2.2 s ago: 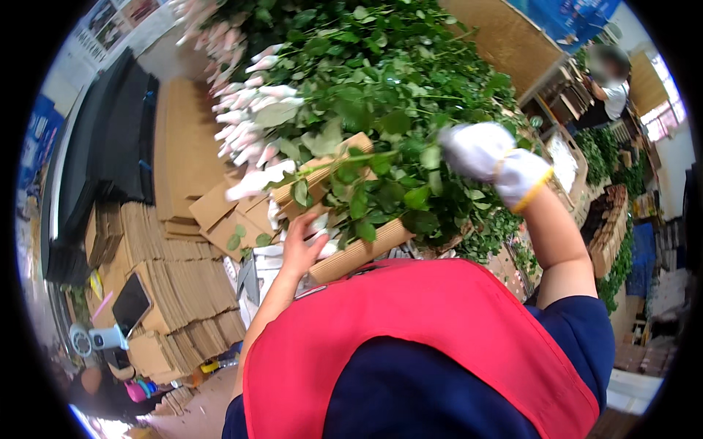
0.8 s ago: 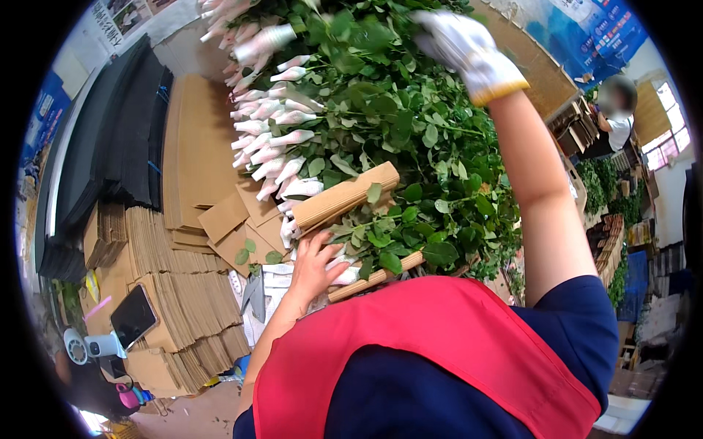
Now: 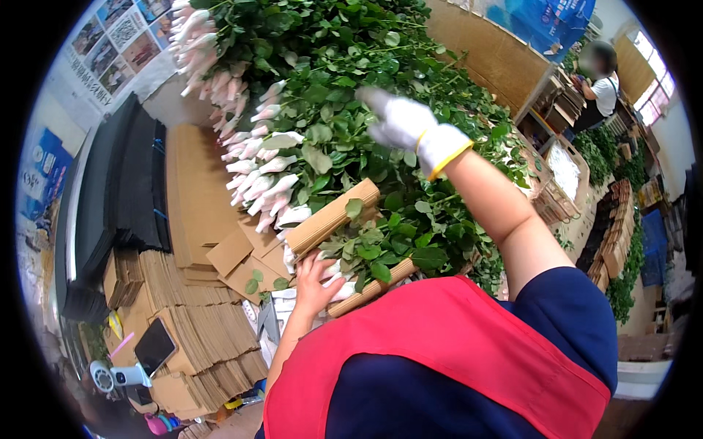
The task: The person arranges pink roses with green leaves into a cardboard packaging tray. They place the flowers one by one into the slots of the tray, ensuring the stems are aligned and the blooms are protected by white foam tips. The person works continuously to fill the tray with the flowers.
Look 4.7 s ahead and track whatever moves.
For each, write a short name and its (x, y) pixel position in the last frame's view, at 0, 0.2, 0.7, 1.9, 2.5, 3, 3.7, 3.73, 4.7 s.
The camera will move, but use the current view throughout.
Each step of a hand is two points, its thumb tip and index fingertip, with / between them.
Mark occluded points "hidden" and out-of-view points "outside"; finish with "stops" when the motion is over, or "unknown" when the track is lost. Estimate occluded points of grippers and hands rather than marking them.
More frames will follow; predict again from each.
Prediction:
pink rose with large pale leaf: (341, 142) (356, 133) (339, 128) (354, 201) (357, 269) (369, 263) (369, 267) (370, 267) (362, 267)
bunch of white foam net sleeves: hidden hidden hidden (344, 278) (338, 264) (344, 262) (297, 305) (297, 305) hidden
white foam net sleeve: hidden (298, 134) (285, 132) (312, 206) (345, 285) (365, 272) (356, 279) (356, 279) (341, 294)
large pale green leaf: (281, 142) (328, 152) (310, 138) (295, 242) (328, 289) (341, 282) stops
left hand: (342, 279)/(333, 261) (339, 268)/(336, 257) (340, 267)/(324, 246) (338, 270)/(326, 250) (347, 267)/(330, 247) (333, 257)/(325, 262) (295, 303)/(279, 291) (312, 301)/(295, 287) (323, 310)/(317, 309)
right hand: (382, 122)/(370, 101) (389, 133)/(382, 125) (378, 128)/(374, 121) (364, 211)/(332, 203) (371, 256)/(347, 257) (370, 269)/(352, 257) (371, 270)/(349, 256) (371, 269)/(349, 256) (365, 261)/(343, 268)

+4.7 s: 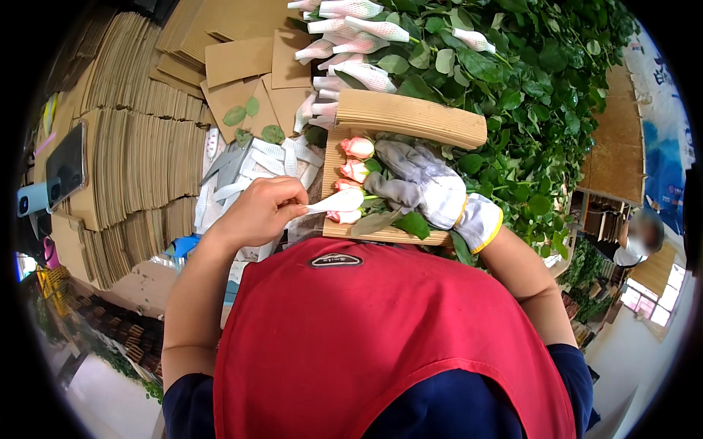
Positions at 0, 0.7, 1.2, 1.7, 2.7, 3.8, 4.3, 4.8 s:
pink rose with large pale leaf: (404, 210) (407, 207) (406, 213) (410, 200) (402, 166) hidden hidden hidden
large pale green leaf: (375, 223) (375, 223) (385, 223) (394, 223) (372, 187) (354, 169) (346, 149) hidden
left hand: (305, 212)/(298, 205) (336, 220)/(358, 180) (340, 221)/(356, 191) (349, 209)/(363, 180) (342, 178)/(358, 158) (340, 175)/(346, 156) (352, 184)/(356, 148) (352, 183)/(359, 151)
right hand: (395, 191)/(367, 180) (412, 204)/(395, 186) (407, 212)/(401, 198) (416, 199)/(411, 187) (402, 160)/(392, 141) (363, 168)/(369, 142) (365, 183)/(352, 159) (368, 201)/(378, 193)

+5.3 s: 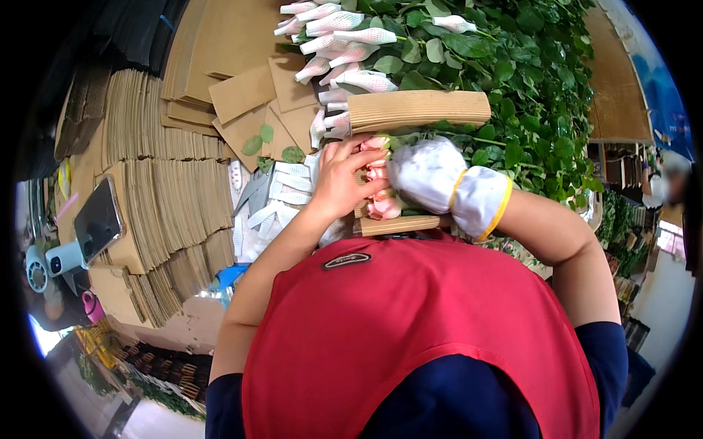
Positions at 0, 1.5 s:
left hand: (378, 184)/(380, 153) (377, 202)/(377, 168)

